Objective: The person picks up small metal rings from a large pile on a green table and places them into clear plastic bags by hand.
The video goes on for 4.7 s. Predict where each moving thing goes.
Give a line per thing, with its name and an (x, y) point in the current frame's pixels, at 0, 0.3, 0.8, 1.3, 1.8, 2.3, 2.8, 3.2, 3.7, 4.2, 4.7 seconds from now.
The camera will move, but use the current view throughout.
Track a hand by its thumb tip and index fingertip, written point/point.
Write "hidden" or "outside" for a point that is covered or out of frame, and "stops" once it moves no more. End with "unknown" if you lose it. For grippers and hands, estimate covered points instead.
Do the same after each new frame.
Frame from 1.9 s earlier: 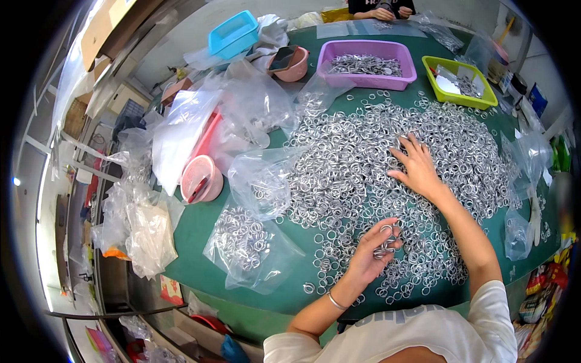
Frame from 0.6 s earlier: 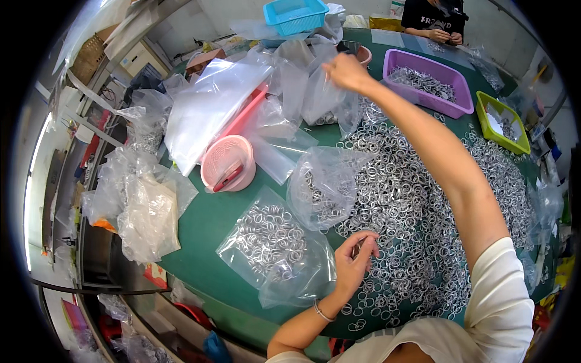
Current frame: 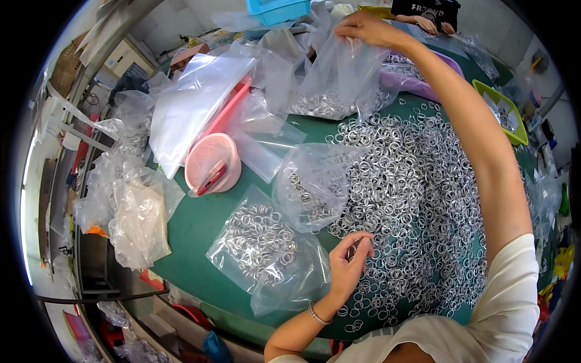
clear plastic bag of metal rings: (336, 82) (352, 87) (371, 89) (375, 93) (375, 91) (373, 91) (374, 91) (397, 87) (432, 166) (435, 167) (454, 169)
handful of silver metal rings: (353, 250) (353, 251) (356, 252) (356, 252) (357, 252) (358, 253) (358, 252) (364, 250) (372, 257) (372, 259) (368, 264)
left hand: (366, 239)/(371, 234) (366, 241)/(371, 237) (370, 242)/(374, 238) (370, 243)/(375, 239) (371, 243)/(376, 238) (372, 244)/(377, 239) (372, 242)/(377, 238) (376, 241)/(383, 230) (384, 246)/(392, 238) (382, 247)/(390, 239) (376, 247)/(383, 239)
right hand: (336, 34)/(344, 40) (352, 36)/(356, 40) (381, 29)/(382, 33) (404, 44)/(404, 45) (401, 47)/(402, 47) (393, 44)/(395, 38) (412, 40)/(409, 40) outside (491, 103)/(484, 94) (498, 137)/(505, 127) (497, 211)/(500, 213)

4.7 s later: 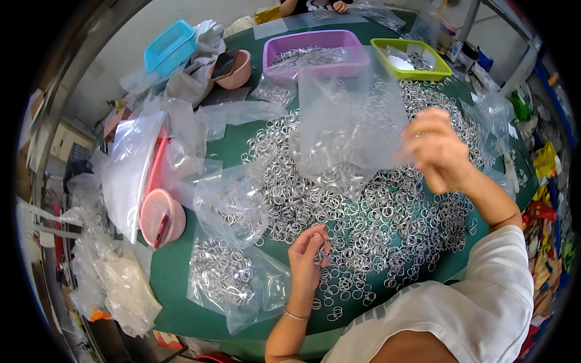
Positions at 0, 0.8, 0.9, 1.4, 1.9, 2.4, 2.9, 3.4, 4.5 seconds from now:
clear plastic bag of metal rings: (343, 139) (348, 171) (358, 165) (351, 174) (356, 179) (346, 185) (335, 148) (324, 164) (351, 172)
handful of silver metal rings: (318, 254) (311, 254) (311, 253) (310, 253) (309, 253) (308, 253) (307, 252) (303, 257) (306, 257)
left hand: (319, 236)/(323, 226) (307, 236)/(310, 227) (307, 236)/(311, 227) (289, 238)/(294, 229) (291, 239)/(296, 231) (304, 235)/(306, 227) stops
right hand: (413, 157)/(415, 158) (393, 248)/(378, 222) (386, 243)/(369, 200) (364, 246)/(326, 215) (367, 256)/(331, 241) (403, 229)/(391, 211) (411, 226)/(408, 214) (401, 252)/(391, 233) (398, 219)/(426, 152)

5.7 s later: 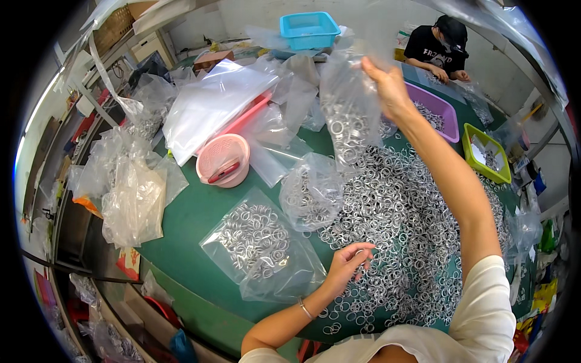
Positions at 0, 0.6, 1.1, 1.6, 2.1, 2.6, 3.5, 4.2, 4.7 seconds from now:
clear plastic bag of metal rings: (351, 109) (329, 120) (338, 127) stops
handful of silver metal rings: (357, 259) (353, 260) (343, 256) (370, 287) (363, 326) (358, 333) (361, 337) (368, 326) (375, 324)
small cluster of silver metal rings: hidden hidden hidden hidden hidden hidden hidden (410, 261) (411, 291)
left hand: (368, 253)/(374, 247) (363, 253)/(369, 248) (342, 237)/(355, 236) (357, 269)/(374, 269) (361, 310)/(368, 298) (358, 318)/(367, 311) (358, 319)/(371, 318) (359, 306)/(379, 304) (372, 305)/(383, 298)
right hand: (359, 61)/(354, 61) (327, 84)/(327, 82) (393, 207)/(390, 190) (398, 290)/(399, 276) (445, 289)/(445, 282) (417, 306)/(420, 297) (389, 274)/(393, 261) (405, 261)/(398, 251) (416, 279)/(408, 281)

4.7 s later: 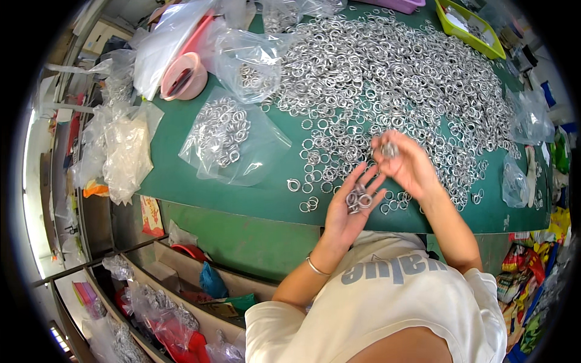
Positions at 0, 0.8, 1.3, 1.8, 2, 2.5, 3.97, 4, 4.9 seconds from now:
handful of silver metal rings: (359, 200) (239, 162) hidden hidden hidden hidden hidden hidden hidden
left hand: (349, 174)/(363, 167) (227, 153)/(229, 145) (265, 167)/(247, 154) (298, 189)/(292, 177) (293, 184)/(295, 177) (335, 175)/(345, 170) (392, 102)/(397, 97) (390, 105)/(396, 102) (388, 91)/(386, 89)
right hand: (391, 135)/(382, 139) (377, 189)/(370, 182) (375, 170)/(373, 149) (380, 163)/(377, 157) (400, 168)/(401, 163) (417, 142)/(416, 133) (426, 127)/(415, 113) (426, 130)/(415, 118) (418, 100)/(408, 87)

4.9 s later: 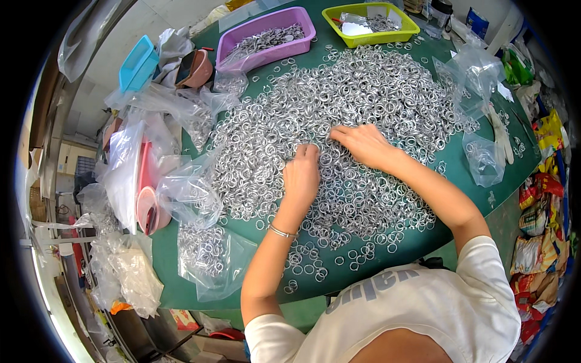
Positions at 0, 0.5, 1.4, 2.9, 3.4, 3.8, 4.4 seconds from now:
handful of silver metal rings: hidden hidden hidden (287, 221) (283, 218) (278, 212) (299, 235)
star-shaped metal piece: hidden hidden hidden hidden hidden (366, 194) (457, 168)
left hand: (317, 154)/(314, 153) (320, 198)/(319, 193) (324, 212)/(330, 201) (286, 222)/(285, 208) (290, 212)/(287, 206) (285, 204)/(283, 202) (301, 226)/(303, 212)
right hand: (349, 145)/(334, 138) (353, 194)/(335, 185) (365, 208)/(348, 208) (357, 199)/(353, 194) (361, 195)/(360, 193) (367, 189)/(367, 192) (464, 176)/(465, 172)

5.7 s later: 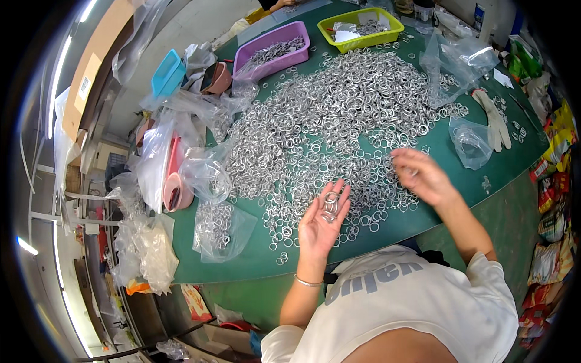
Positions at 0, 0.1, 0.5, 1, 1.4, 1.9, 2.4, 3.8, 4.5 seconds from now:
handful of silver metal rings: (330, 206) (331, 209) (323, 202) (324, 222) (330, 225) (334, 228) (334, 229) (344, 209) (336, 222)
interlocked silver metal rings: hidden hidden hidden (366, 168) (364, 171) (390, 189) (377, 174) (355, 180) (352, 196)
left hand: (315, 199)/(330, 183) (316, 200)/(334, 184) (320, 203)/(317, 186) (321, 205)/(330, 202) (329, 205)/(336, 199) (336, 209)/(339, 197) (336, 212)/(339, 199) (349, 192)/(352, 185) (347, 204)/(345, 203)
right hand: (403, 156)/(395, 151) (381, 172)/(372, 167) (368, 178)/(360, 180) (368, 169)/(363, 170) (365, 170)/(368, 167) (378, 172)/(372, 174) (377, 170)/(373, 174) (361, 175)/(358, 176) (357, 197)/(360, 195)

